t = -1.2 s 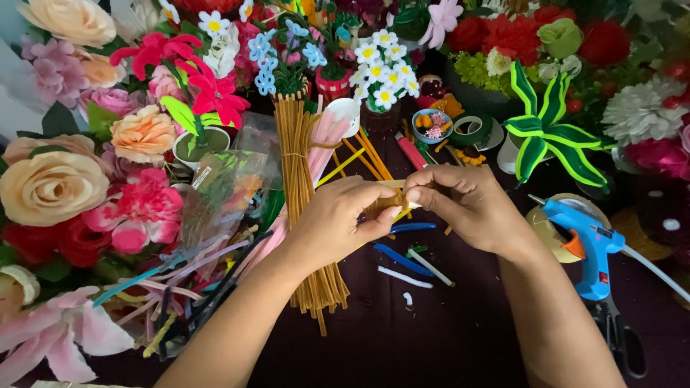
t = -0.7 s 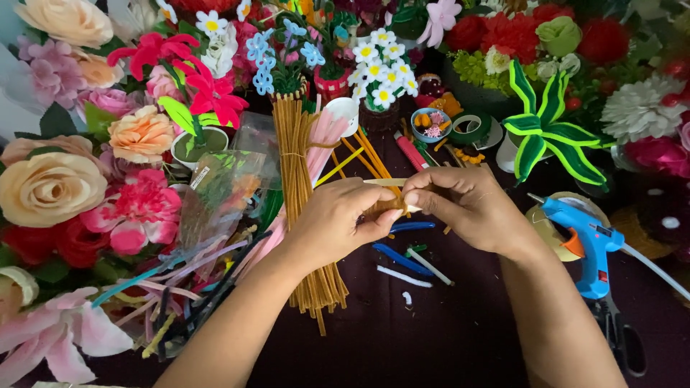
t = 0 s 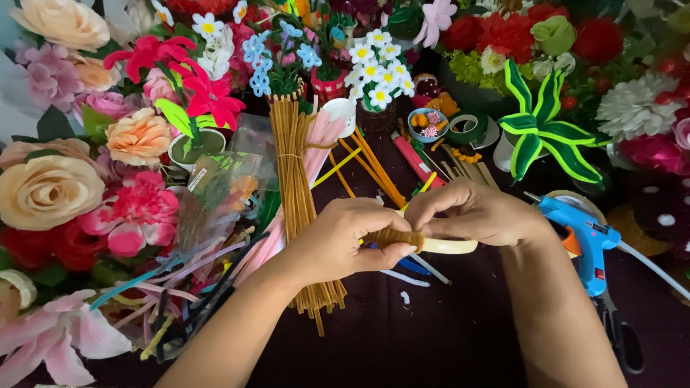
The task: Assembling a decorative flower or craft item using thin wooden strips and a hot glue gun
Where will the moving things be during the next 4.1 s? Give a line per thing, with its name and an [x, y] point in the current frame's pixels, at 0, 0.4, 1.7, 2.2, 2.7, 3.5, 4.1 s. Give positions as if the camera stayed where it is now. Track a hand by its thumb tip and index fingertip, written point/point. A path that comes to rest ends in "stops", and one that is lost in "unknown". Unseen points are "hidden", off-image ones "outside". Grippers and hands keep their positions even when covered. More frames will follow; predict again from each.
cream curved headband strip: [437, 246] [433, 238] [373, 156] [425, 233] [425, 219] stops
brown pipe cleaner: [408, 238] [407, 231] [378, 191] [397, 225] [403, 212] stops
left hand: [410, 246]/[411, 244] [410, 238]/[414, 227] [377, 193]/[381, 180] [395, 230]/[403, 220] [398, 216]/[407, 211] [396, 221]/[405, 214] [394, 223]/[401, 218]
right hand: [419, 233]/[407, 238] [414, 232]/[401, 238] [406, 177]/[398, 184] [410, 210]/[399, 210] [413, 202]/[402, 207] [409, 205]/[404, 208] [408, 207]/[403, 210]

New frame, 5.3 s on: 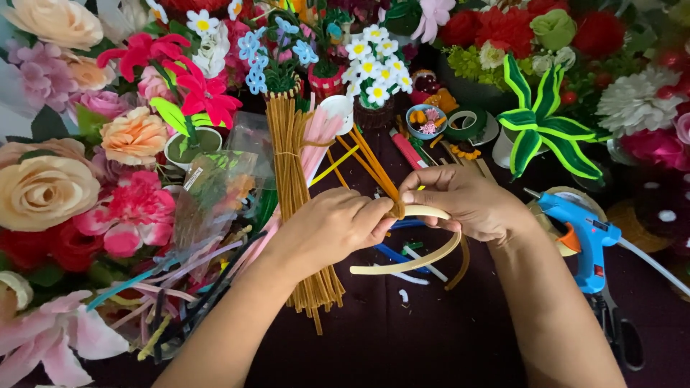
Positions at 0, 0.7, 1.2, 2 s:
cream curved headband strip: [427, 211] [423, 222] [406, 157] [403, 153]
brown pipe cleaner: [398, 209] [393, 209] [395, 128] [373, 169]
left hand: [388, 218]/[386, 213] [393, 219]/[397, 238] [371, 177]/[380, 196] [369, 181]/[375, 181]
right hand: [403, 199]/[396, 202] [398, 200]/[390, 191] [386, 182]/[398, 144] [390, 177]/[387, 176]

